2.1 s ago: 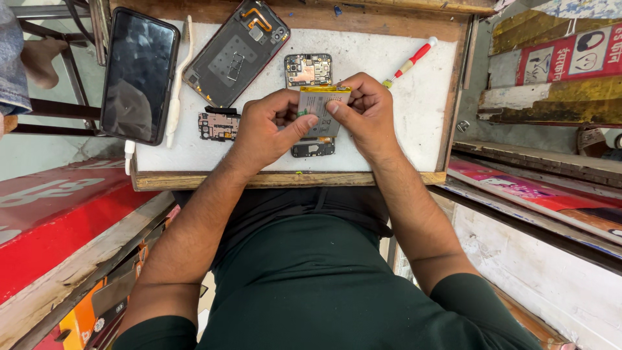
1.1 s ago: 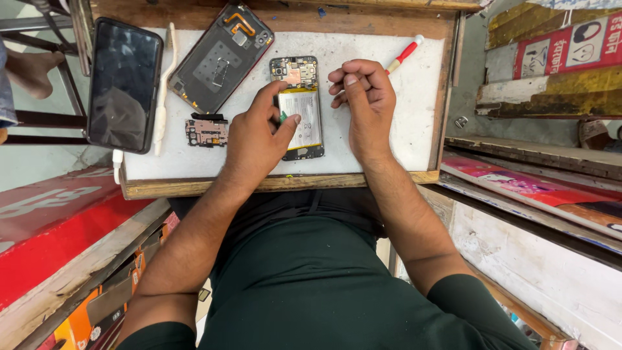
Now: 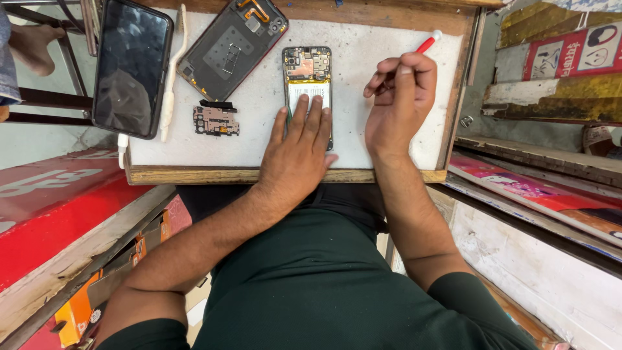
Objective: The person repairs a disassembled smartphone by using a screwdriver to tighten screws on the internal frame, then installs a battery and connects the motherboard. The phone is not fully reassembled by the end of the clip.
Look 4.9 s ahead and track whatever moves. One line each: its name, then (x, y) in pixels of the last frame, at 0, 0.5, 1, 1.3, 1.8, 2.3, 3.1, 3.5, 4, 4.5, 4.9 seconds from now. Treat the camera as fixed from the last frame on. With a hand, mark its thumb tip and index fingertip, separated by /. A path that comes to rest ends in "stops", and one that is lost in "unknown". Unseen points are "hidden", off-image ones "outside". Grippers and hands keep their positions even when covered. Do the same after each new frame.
white battery with yellow edges: (309, 107) (306, 106) (309, 104) (307, 108) (307, 108) (311, 103) (312, 75) (315, 79) (316, 79) (313, 86) (326, 96)
opened smartphone body: (308, 98) (306, 98) (312, 93) (310, 98) (310, 98) (316, 93) (313, 59) (318, 63) (320, 63) (317, 69) (333, 80)
left hand: (332, 154)/(327, 112) (333, 154)/(329, 111) (315, 154)/(322, 129) (271, 96)/(270, 81) (268, 84)/(255, 77) (326, 130)/(317, 83) (297, 59)/(300, 43) (299, 60)/(304, 55) (303, 64)/(309, 51) (300, 63)/(310, 53) (317, 80)/(321, 61)
right hand: (405, 67)/(405, 61) (401, 64)/(400, 60) (393, 66)/(392, 62) (393, 65)/(392, 62) (389, 62)/(387, 59) (375, 65)/(367, 63) (323, 87)/(323, 59) (327, 92)/(326, 68) (323, 98)/(329, 64) (321, 106)/(325, 79) (358, 70)/(350, 63)

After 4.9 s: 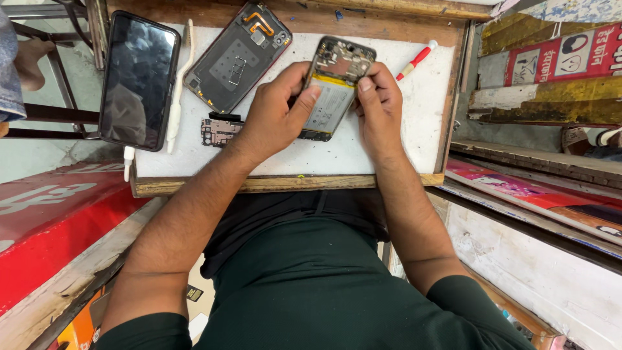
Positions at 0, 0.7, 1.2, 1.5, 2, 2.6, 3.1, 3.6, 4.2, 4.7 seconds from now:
white battery with yellow edges: (327, 105) (328, 109) (332, 111) (331, 114) (332, 124) (332, 112) (333, 127) (332, 132) (334, 112) (334, 121)
opened smartphone body: (332, 89) (335, 93) (339, 96) (337, 99) (337, 112) (336, 99) (328, 114) (325, 125) (334, 111) (333, 120)
black motherboard cover plate: (222, 131) (222, 131) (222, 131) (222, 131) (222, 131) (222, 131) (222, 131) (231, 130) (220, 132) (250, 139)
left hand: (317, 90)/(321, 72) (321, 95)/(323, 73) (324, 100)/(327, 76) (324, 101)/(326, 78) (325, 110)/(329, 90) (325, 99)/(327, 83) (270, 116)/(261, 86) (246, 141)/(214, 101) (227, 150)/(209, 107) (242, 129)/(240, 108)
right hand: (357, 80)/(348, 73) (351, 82)/(343, 74) (353, 85)/(348, 77) (352, 84)/(346, 76) (365, 66)/(358, 74) (359, 68)/(367, 38) (329, 91)/(326, 54) (325, 115)/(320, 79) (343, 136)/(316, 100) (331, 143)/(328, 105)

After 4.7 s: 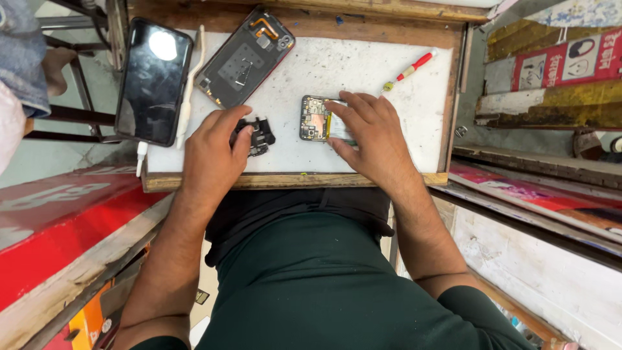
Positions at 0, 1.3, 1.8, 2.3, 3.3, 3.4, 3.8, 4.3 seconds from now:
white battery with yellow edges: (337, 121) (350, 121) stops
white toothbrush: (191, 86) (191, 86) (207, 58) (224, 66) stops
left hand: (248, 128)/(246, 108) (187, 104)/(161, 79) (202, 86)/(191, 73) (182, 105)/(179, 72) (232, 99)/(228, 79) (233, 91)/(229, 72) (218, 84)/(220, 75) (216, 81)/(218, 72)

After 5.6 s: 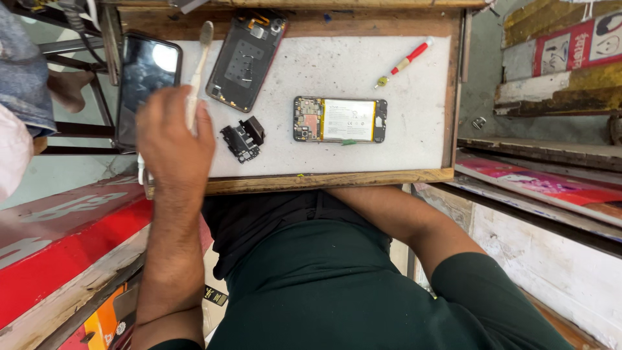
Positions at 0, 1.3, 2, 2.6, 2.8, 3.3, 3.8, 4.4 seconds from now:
black motherboard cover plate: (243, 139) (243, 139) (243, 139) (259, 139) (253, 142) (251, 146) (251, 140) (314, 119)
left hand: (200, 105)/(183, 87) (285, 156)/(295, 135) (287, 154)/(297, 136) (260, 155)/(255, 122) (256, 170)/(244, 126) (256, 175)/(246, 137) (251, 170)/(248, 135) (303, 144)/(310, 114)
right hand: (253, 153)/(248, 135) (311, 197)/(302, 185) (339, 127)/(331, 114) (337, 134)/(329, 119) (346, 127)/(335, 120) (340, 132)/(331, 123) (316, 151)/(313, 126) (346, 121)/(338, 105)

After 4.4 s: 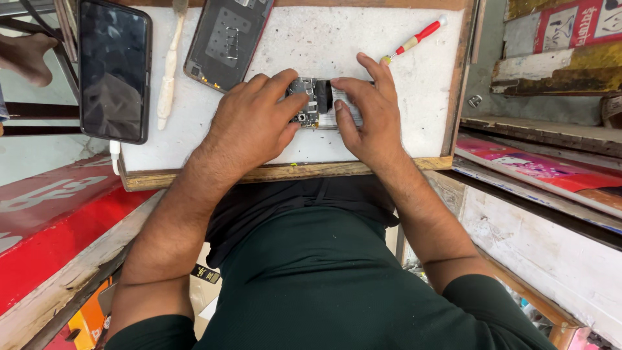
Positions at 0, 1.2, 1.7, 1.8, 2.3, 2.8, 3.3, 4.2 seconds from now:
opened smartphone body: (332, 103) (320, 93) stops
black motherboard cover plate: (309, 101) (294, 90) stops
red and white screwdriver: (415, 40) (415, 40) (415, 40) (415, 40) (415, 40) (415, 40) (430, 5) (185, 37)
left hand: (297, 128)/(304, 96) (284, 122)/(284, 99) (254, 106)/(250, 85) (239, 98)/(227, 76) (236, 107)/(223, 91) (235, 106)/(231, 97) (241, 106)/(238, 97) (199, 32)/(183, 7)
right hand: (343, 103)/(335, 86) (305, 123)/(301, 80) (294, 117)/(285, 93) (295, 116)/(285, 93) (298, 112)/(287, 91) (395, 49)/(400, 32) (405, 32)/(419, 27) (302, 70)/(305, 52)

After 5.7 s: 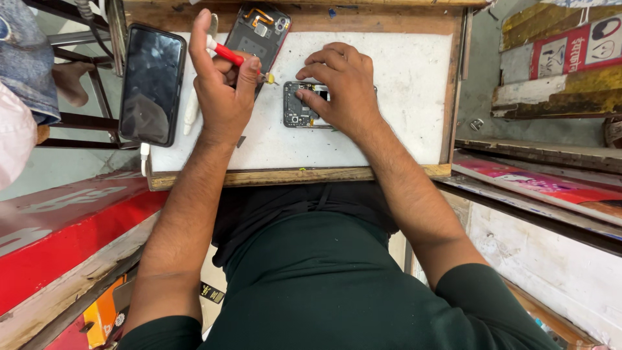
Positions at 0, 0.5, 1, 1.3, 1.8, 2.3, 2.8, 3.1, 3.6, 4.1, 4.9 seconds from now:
red and white screwdriver: (238, 59) (252, 59) (250, 60) (252, 65) (262, 71) (265, 74) (271, 81) (259, 73) (269, 78) (289, 75) (290, 63)
left hand: (261, 47)/(205, 5) (273, 50)/(232, 7) (269, 51)/(229, 10) (272, 63)/(232, 23) (280, 70)/(248, 29) (283, 76)/(251, 36) (295, 88)/(262, 53) (287, 76)/(251, 44) (288, 83)/(263, 52) (295, 81)/(308, 46) (294, 67)/(304, 25)
right hand: (298, 97)/(301, 78) (299, 98)/(303, 80) (299, 100)/(298, 80) (299, 100)/(299, 80) (301, 99)/(303, 86) (303, 98)/(305, 90) (304, 98)/(308, 90) (300, 103)/(301, 76) (299, 104)/(304, 93) stops

